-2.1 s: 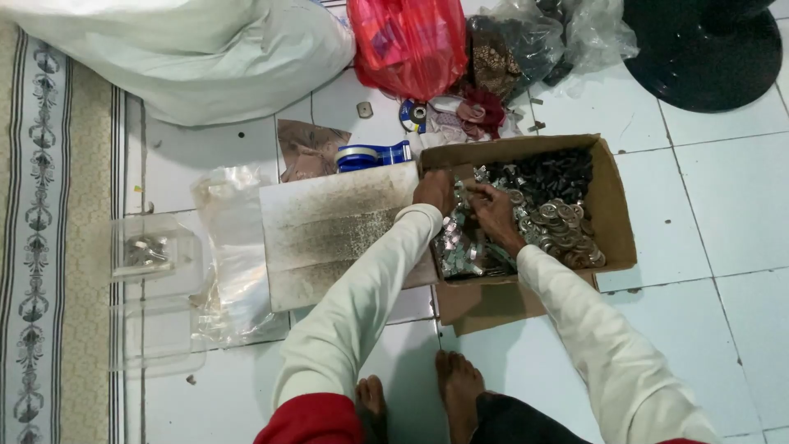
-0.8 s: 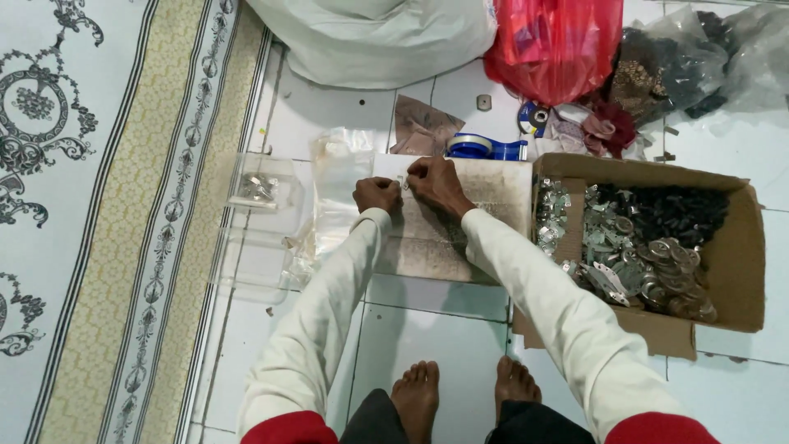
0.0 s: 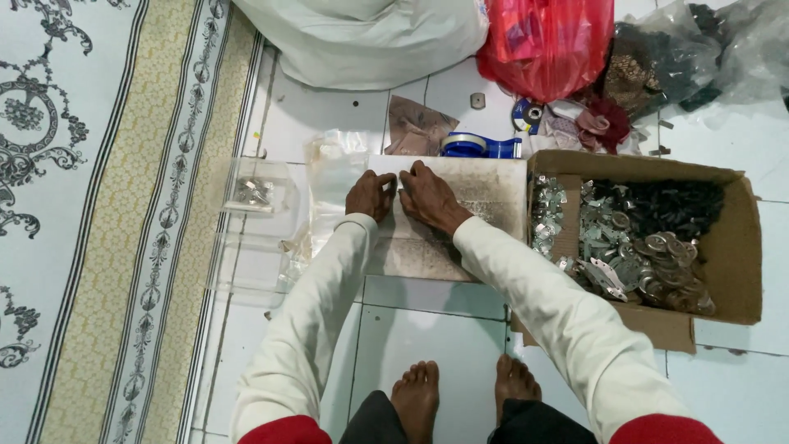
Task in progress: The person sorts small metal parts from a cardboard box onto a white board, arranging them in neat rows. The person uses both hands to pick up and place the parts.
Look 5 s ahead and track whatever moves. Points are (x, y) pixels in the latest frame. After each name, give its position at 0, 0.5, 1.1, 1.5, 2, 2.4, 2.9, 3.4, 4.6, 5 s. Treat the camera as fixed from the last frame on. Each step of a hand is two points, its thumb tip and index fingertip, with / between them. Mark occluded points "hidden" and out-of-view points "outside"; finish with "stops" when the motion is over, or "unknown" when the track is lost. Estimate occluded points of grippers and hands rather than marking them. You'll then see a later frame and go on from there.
small silver metal tab: hidden hidden hidden hidden hidden (443, 196) (412, 186) stops
small silver metal tab: hidden hidden hidden hidden hidden (483, 191) (421, 182) (418, 182) (416, 189) (416, 189)
left hand: (389, 193)/(396, 179) (478, 189)/(481, 183) (549, 213)/(540, 216) (546, 211)/(538, 215) (547, 193)/(548, 189) (448, 198)/(443, 197) (416, 193)/(411, 191) (418, 191)/(413, 191) (544, 219)/(553, 213) (550, 208)/(553, 212)
right hand: (403, 192)/(404, 182) (531, 148)/(527, 141) (565, 224)/(564, 215) (562, 219)/(560, 217) (581, 192)/(581, 181) (484, 193)/(484, 176) (426, 184)/(418, 171) (419, 184)/(415, 171) (564, 223)/(561, 224) (581, 197)/(584, 188)

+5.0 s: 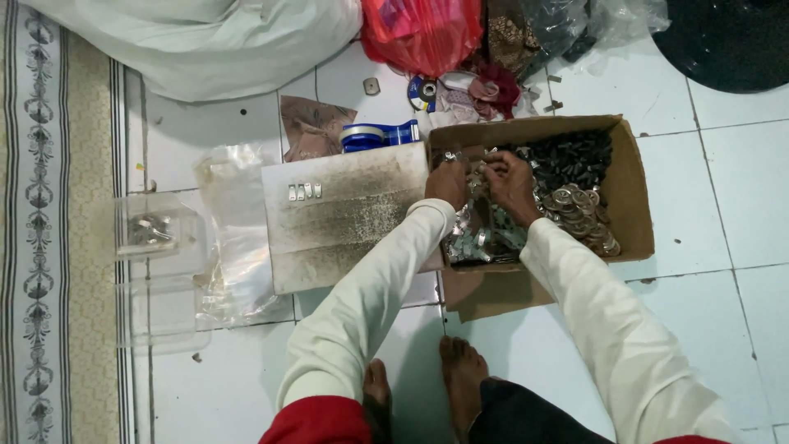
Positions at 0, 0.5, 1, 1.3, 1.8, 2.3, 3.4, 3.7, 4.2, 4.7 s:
small silver metal tab: hidden (391, 184) (334, 185) (330, 189) stops
small silver metal tab: hidden (408, 174) (339, 184) (334, 187) stops
left hand: (460, 181)/(463, 185) (386, 186)/(385, 179) (334, 191)/(333, 188) (329, 192)/(329, 188) (352, 184)/(351, 180) (475, 197)/(473, 202) (467, 189)/(464, 188) (459, 185)/(462, 180) (457, 181)/(459, 178) (399, 165)/(399, 164)
right hand: (484, 166)/(486, 156) (407, 181)/(405, 162) (342, 189)/(337, 177) (338, 190)/(332, 180) (378, 160)/(375, 153) (482, 192)/(477, 189) (471, 192)/(469, 185) (481, 180)/(478, 165) (477, 186)/(479, 181) (442, 162)/(443, 151)

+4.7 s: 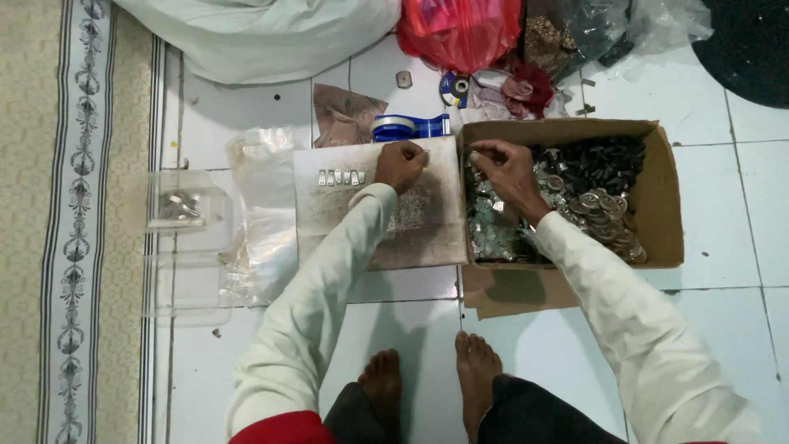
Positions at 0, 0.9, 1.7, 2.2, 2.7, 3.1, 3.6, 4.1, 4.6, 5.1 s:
small silver metal tab: (425, 157) (372, 170) stops
small silver metal tab: (472, 154) (379, 165) (377, 173) stops
small silver metal tab: hidden hidden hidden hidden hidden (457, 164) (385, 172) stops
small silver metal tab: hidden hidden hidden hidden hidden (490, 149) (401, 162) (392, 169) stops
left hand: (426, 157)/(426, 157) (368, 170)/(371, 170) (498, 191)/(499, 197) (488, 193)/(485, 203) (494, 192)/(488, 187) (457, 169)/(457, 163) (385, 179)/(383, 174) (383, 177)/(382, 172) (425, 170)/(423, 168) (492, 202)/(489, 211)
right hand: (472, 155)/(474, 145) (381, 168)/(378, 159) (516, 185)/(516, 182) (511, 186)/(509, 186) (522, 179)/(514, 173) (491, 149)/(493, 141) (404, 167)/(398, 156) (395, 165)/(390, 158) (464, 144)/(459, 136) (510, 199)/(509, 201)

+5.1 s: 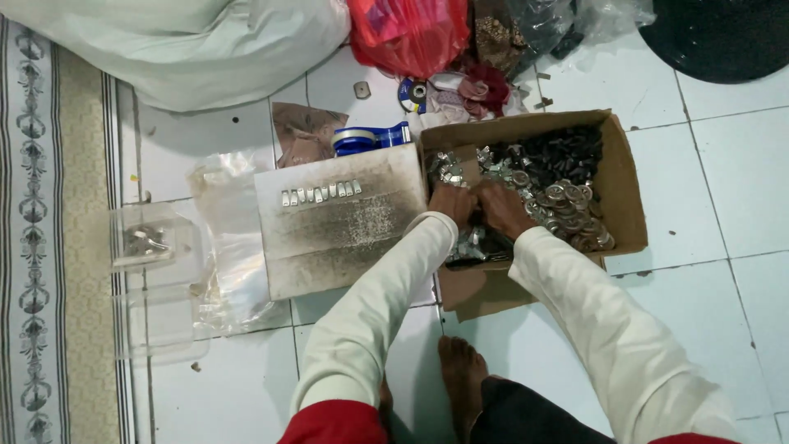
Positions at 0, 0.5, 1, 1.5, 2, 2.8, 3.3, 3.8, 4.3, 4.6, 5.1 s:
small silver metal tab: hidden hidden hidden (386, 177) (370, 182) (364, 183) stops
small silver metal tab: hidden hidden hidden (409, 161) (376, 175) (374, 182) stops
left hand: (462, 204)/(461, 212) (462, 205)/(458, 213) (460, 200)/(458, 203) (387, 179)/(386, 177) (367, 183)/(367, 181) (411, 184)/(410, 184) (463, 223)/(455, 224) (460, 207)/(458, 211) (457, 199)/(456, 201) (457, 201)/(453, 196) (461, 196)/(459, 195)
right hand: (478, 200)/(477, 202) (480, 207)/(474, 202) (480, 180)/(477, 175) (411, 171)/(404, 154) (378, 181)/(367, 171) (442, 164)/(438, 154) (474, 200)/(472, 205) (473, 198)/(468, 192) (480, 188)/(473, 175) (480, 185)/(474, 172) (476, 197)/(469, 183)

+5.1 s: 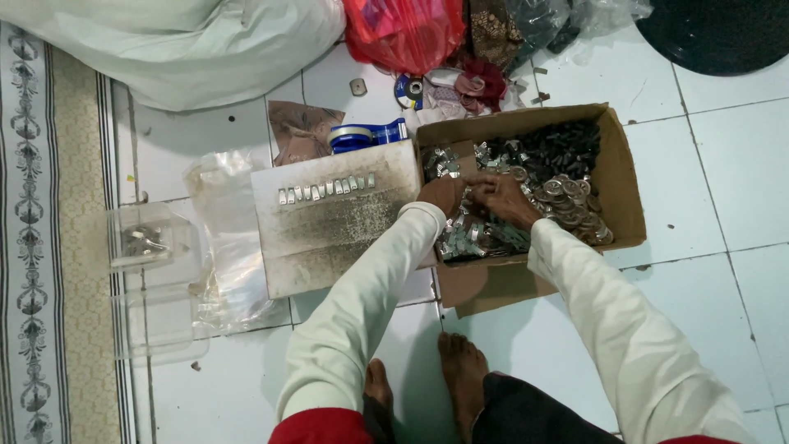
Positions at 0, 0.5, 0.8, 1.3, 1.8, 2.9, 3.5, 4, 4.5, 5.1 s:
small silver metal tab: hidden hidden hidden hidden (415, 163) (379, 169) (378, 176) stops
small silver metal tab: hidden hidden hidden hidden (450, 158) (385, 166) (385, 171) stops
left hand: (459, 194)/(457, 193) (458, 193)/(459, 192) (457, 195)/(457, 192) (458, 187)/(459, 185) (417, 164)/(420, 159) (380, 169)/(381, 168) (425, 174)/(424, 170) (461, 214)/(458, 218) (454, 205)/(453, 211) (468, 187)/(470, 178)
right hand: (474, 194)/(468, 180) (469, 207)/(461, 205) (468, 205)/(463, 206) (470, 195)/(467, 194) (451, 161)/(453, 149) (387, 168)/(380, 163) (468, 160)/(459, 153) (473, 199)/(474, 200) (472, 209)/(469, 208) (482, 185)/(480, 177)

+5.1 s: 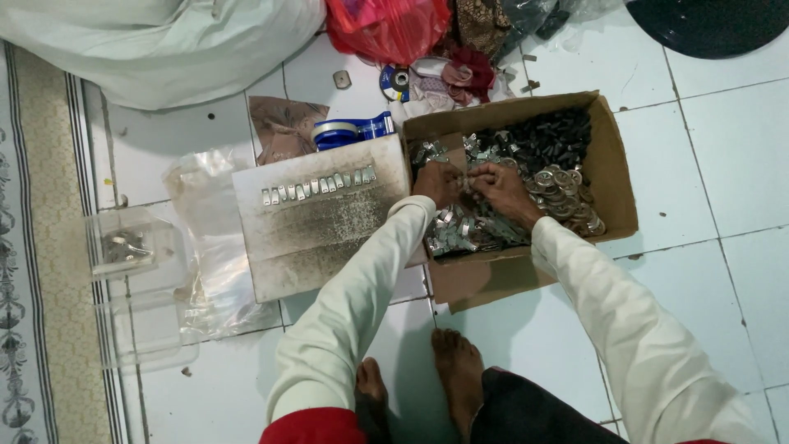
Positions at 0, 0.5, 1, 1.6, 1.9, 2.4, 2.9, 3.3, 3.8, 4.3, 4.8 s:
small silver metal tab: (460, 180) (460, 179) (374, 172) (269, 214) (276, 212) (276, 214) (267, 222) (267, 222) (267, 222) (267, 222) hidden
small silver metal tab: (469, 178) (468, 177) (384, 174) (277, 214) (275, 215) (277, 216) (277, 218) (277, 218) (277, 218) (277, 218) hidden
small silver metal tab: hidden hidden hidden hidden hidden hidden hidden hidden hidden (441, 188) (324, 190)
small silver metal tab: hidden hidden hidden hidden hidden hidden hidden hidden hidden (448, 189) (347, 182)
left hand: (459, 182)/(461, 172) (465, 176)/(465, 171) (374, 167)/(374, 164) (266, 214)/(264, 206) (276, 211)/(275, 205) (273, 212)/(270, 203) (319, 203)/(320, 195) (451, 201)/(447, 205) (444, 197)/(444, 206) (447, 189)/(445, 182) (322, 190)/(320, 185)
right hand: (473, 180)/(470, 172) (468, 177)/(465, 172) (384, 166)/(384, 166) (275, 210)/(276, 208) (278, 206)/(275, 208) (285, 205)/(280, 203) (338, 169)/(332, 159) (462, 205)/(461, 198) (456, 214)/(469, 220) (446, 198)/(447, 194) (347, 189)/(342, 174)

